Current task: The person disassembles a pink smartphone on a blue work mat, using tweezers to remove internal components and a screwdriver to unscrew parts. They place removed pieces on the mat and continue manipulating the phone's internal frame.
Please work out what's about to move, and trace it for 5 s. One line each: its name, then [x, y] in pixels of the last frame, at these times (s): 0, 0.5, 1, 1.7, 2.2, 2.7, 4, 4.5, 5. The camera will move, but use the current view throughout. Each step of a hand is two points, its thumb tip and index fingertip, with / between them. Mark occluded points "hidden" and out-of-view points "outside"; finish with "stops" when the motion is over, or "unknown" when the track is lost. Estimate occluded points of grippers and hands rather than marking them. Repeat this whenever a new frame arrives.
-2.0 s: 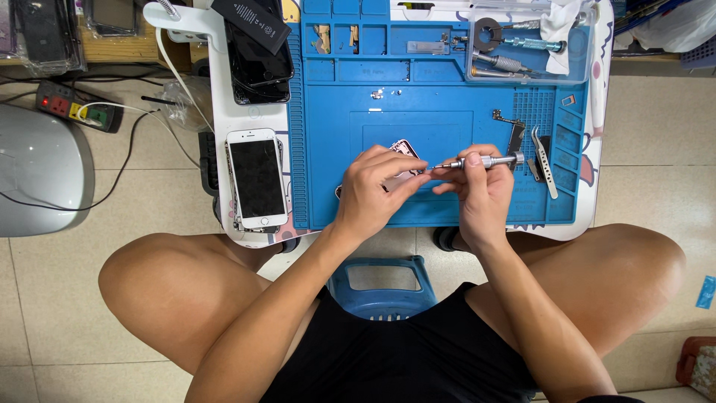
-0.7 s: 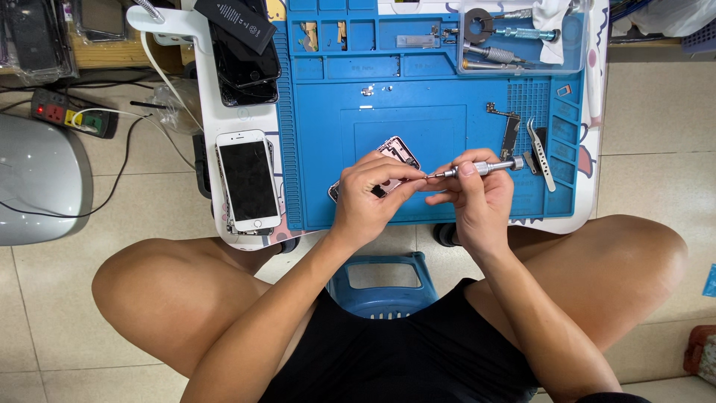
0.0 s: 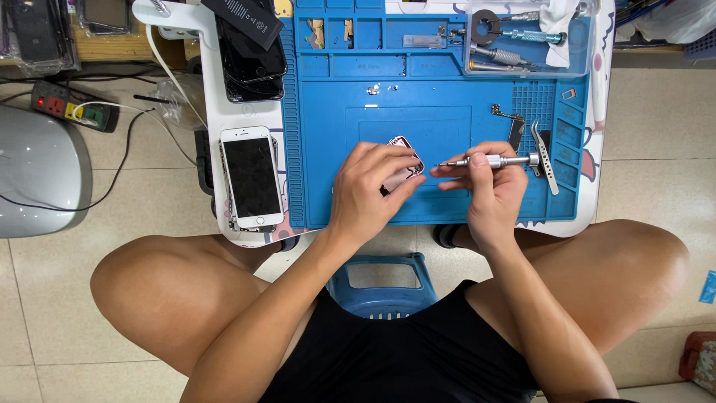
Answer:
silver precision screwdriver: [491, 161] [461, 153] [452, 152] [446, 153] [443, 152] [436, 149] hidden hidden hidden
left hand: [420, 174]/[418, 160] [410, 181]/[410, 164] stops
right hand: [477, 153]/[468, 155] [436, 148]/[441, 150] [426, 148]/[433, 151] [421, 150]/[429, 151] [420, 154]/[425, 153] [415, 153]/[424, 126] [431, 139]/[432, 141] [422, 137]/[428, 145] [420, 140]/[423, 140]

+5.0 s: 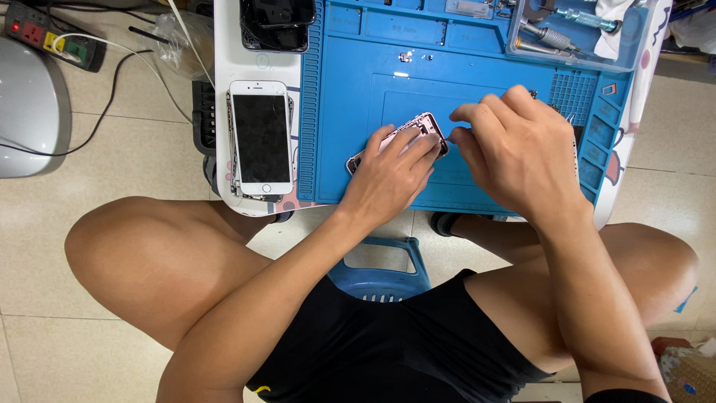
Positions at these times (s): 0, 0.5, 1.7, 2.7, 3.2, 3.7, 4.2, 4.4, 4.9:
silver precision screwdriver: hidden hidden [473, 133] [541, 118] [548, 117] [458, 140] stops
right hand: [458, 118]/[463, 118] [462, 121]/[465, 121] [457, 123]/[473, 131] [518, 108]/[547, 92] [540, 103]/[523, 125] [448, 138]/[448, 141] stops

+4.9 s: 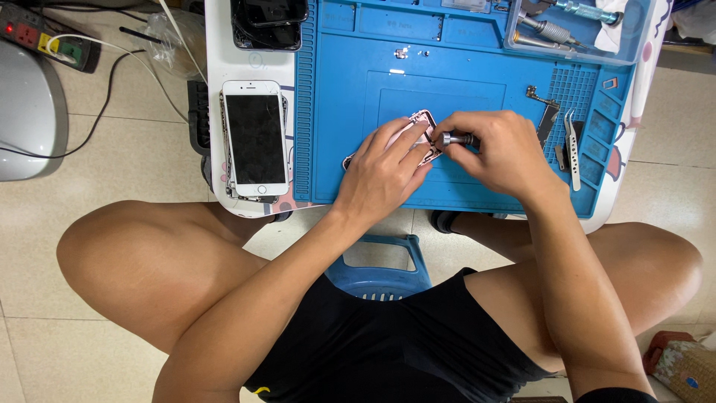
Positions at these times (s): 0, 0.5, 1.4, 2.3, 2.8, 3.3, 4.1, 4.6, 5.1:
pink smartphone frame: [395, 146] [398, 148] [400, 150] [397, 149] [403, 151] [402, 147] [412, 150] stops
silver precision screwdriver: [450, 139] [597, 89] [615, 19] [601, 18] stops
silver screwdriver with ribbed grip: hidden outside outside outside outside [489, 64] [467, 149] [478, 158] [565, 135]
left hand: [430, 158]/[425, 146] [428, 162]/[432, 140] [428, 161]/[432, 138] [427, 161]/[431, 138] [421, 167]/[421, 127] [427, 159]/[420, 118] [440, 141]/[444, 138] [443, 152]/[447, 149] [435, 131]/[440, 130]
right hand: [446, 141]/[441, 137] [583, 71]/[547, 75] [593, 33]/[593, 16] outside outside [481, 63]/[475, 55] [452, 150]/[449, 148] [449, 151]/[463, 149] [570, 135]/[550, 136]

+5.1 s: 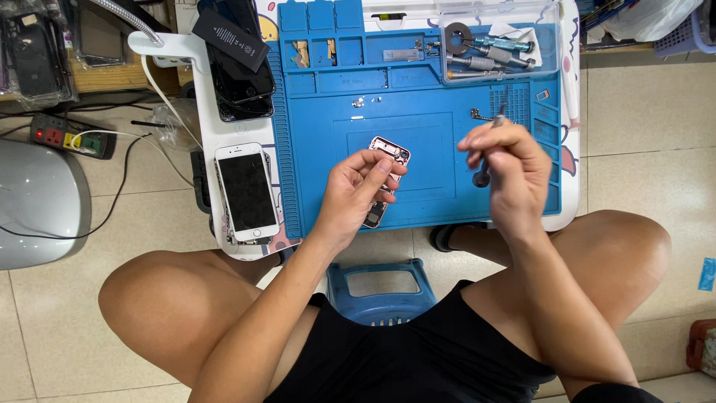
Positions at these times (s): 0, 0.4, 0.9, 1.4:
silver screwdriver with ribbed grip: [491, 148] [511, 175] [493, 214] [487, 218]
left hand: [389, 161]/[396, 160] [397, 179]/[403, 173] [401, 196]/[408, 190] [405, 201]/[408, 194]
right hand: [494, 147]/[479, 150] [482, 158]/[483, 152] [456, 210]/[451, 204] [447, 211]/[447, 209]

